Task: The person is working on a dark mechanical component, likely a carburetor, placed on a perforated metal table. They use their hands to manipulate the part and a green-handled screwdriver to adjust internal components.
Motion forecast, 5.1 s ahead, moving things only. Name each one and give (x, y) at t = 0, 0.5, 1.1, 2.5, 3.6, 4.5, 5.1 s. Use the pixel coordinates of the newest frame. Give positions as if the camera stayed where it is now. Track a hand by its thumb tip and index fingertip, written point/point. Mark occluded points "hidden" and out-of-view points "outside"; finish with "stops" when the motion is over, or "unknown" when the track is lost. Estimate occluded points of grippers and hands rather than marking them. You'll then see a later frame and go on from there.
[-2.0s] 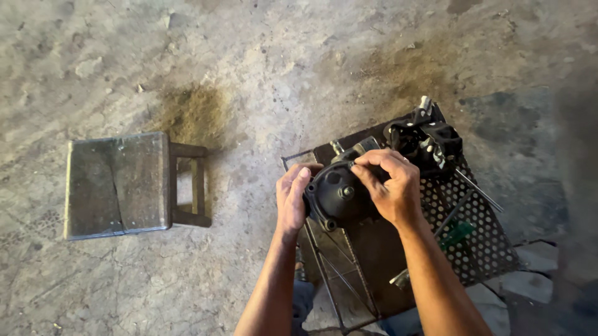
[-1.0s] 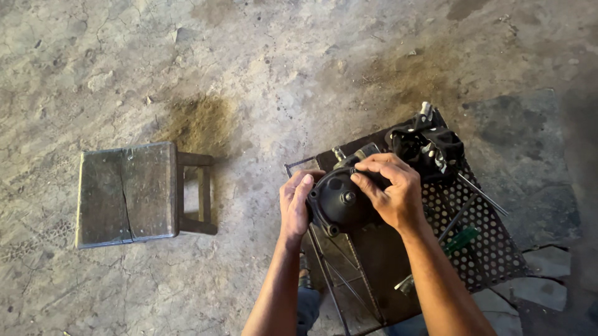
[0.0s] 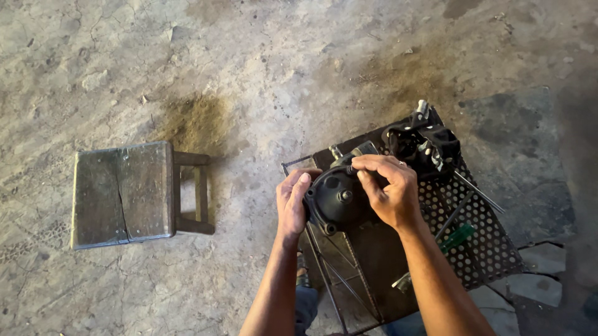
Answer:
dark carburetor body with domed cover: (343, 192) (343, 193) (343, 193) (360, 189) stops
left hand: (306, 176)/(318, 173) (306, 176)/(318, 173) (306, 177)/(319, 174) (348, 205)/(340, 179) (353, 197)/(340, 182) (356, 203)/(342, 185) (356, 207)/(346, 188)
right hand: (357, 169)/(357, 163) (355, 171)/(356, 161) (358, 168)/(360, 159) (437, 196)/(443, 189) (433, 181)/(438, 178) (382, 182)/(383, 178) (383, 187)/(384, 183)

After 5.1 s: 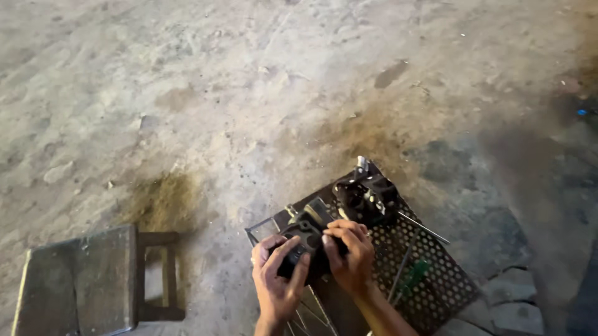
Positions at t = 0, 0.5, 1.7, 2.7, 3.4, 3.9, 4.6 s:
left hand: (306, 257)/(295, 241) (302, 259)/(293, 241) (300, 257)/(291, 240) (303, 254)/(285, 235) (303, 258)/(289, 241) (301, 258)/(283, 236) (303, 258)/(290, 240)

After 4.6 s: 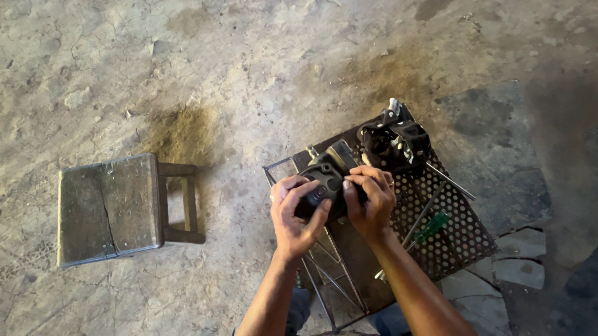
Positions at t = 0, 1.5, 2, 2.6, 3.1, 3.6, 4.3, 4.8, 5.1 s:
green-handled screwdriver: (418, 237) (418, 237) (418, 237) (418, 237) (418, 237) (418, 237) (448, 199) (355, 176) (354, 177)
right hand: (349, 181)/(348, 178) (349, 181)/(348, 177) (350, 181)/(349, 177) (350, 182)/(349, 179) (351, 182)/(352, 179) (439, 217)/(463, 214) (487, 178)/(496, 162) (405, 143)/(424, 116) (399, 143)/(422, 118)

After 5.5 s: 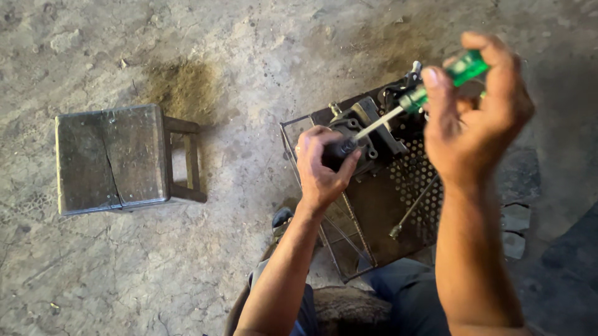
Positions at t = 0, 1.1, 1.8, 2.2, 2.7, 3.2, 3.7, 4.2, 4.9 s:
green-handled screwdriver: (414, 101) (439, 108) (443, 130) (438, 135) (427, 149) (443, 153) (435, 161) (445, 152) (404, 159)
left hand: (356, 153)/(337, 136) (349, 156)/(330, 131) (354, 154)/(341, 135) (337, 147)/(331, 135) (301, 140)/(299, 136) (299, 137)/(306, 138) stops
right hand: (433, 65)/(459, 40) (461, 111)/(480, 106) (507, 119)/(509, 108) (492, 126)/(505, 116) (411, 141)/(413, 138) (437, 151)/(442, 147) (426, 159)/(430, 157) (444, 156)/(446, 154) (398, 163)/(404, 162)

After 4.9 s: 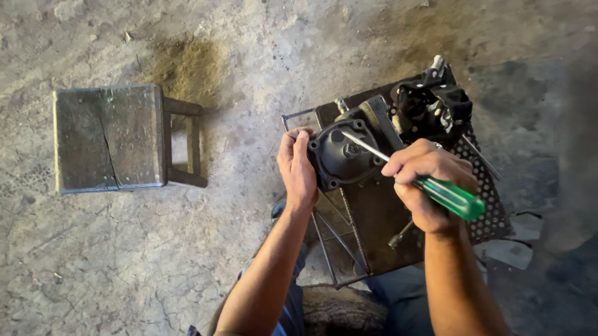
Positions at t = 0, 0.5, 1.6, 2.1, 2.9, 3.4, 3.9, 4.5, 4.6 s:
green-handled screwdriver: (411, 174) (452, 166) (456, 164) (447, 171) (467, 162) (460, 163) (447, 145) (459, 178) (453, 186)
right hand: (403, 181)/(410, 180) (454, 173)/(457, 169) (454, 164)/(468, 155) (437, 161)/(444, 158) (460, 160)/(470, 150) (449, 161)/(460, 155) (440, 163)/(454, 152) (456, 189)/(454, 188) (446, 193)/(446, 200)

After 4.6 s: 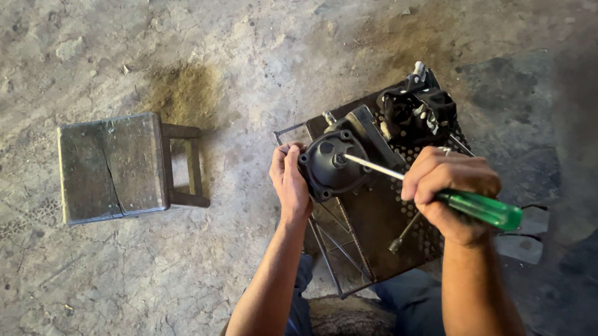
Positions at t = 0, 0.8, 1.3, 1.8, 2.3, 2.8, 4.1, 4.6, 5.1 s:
green-handled screwdriver: (428, 188) (409, 208) (447, 118) (461, 127) (429, 154) (426, 154) (469, 134) (423, 155) (437, 175)
right hand: (422, 196)/(423, 202) (408, 220)/(406, 222) (447, 126)/(457, 112) (466, 130)/(469, 119) (441, 162)/(437, 150) (437, 164)/(432, 156) (474, 136)/(478, 125) (413, 154)/(407, 150) (434, 184)/(433, 180)

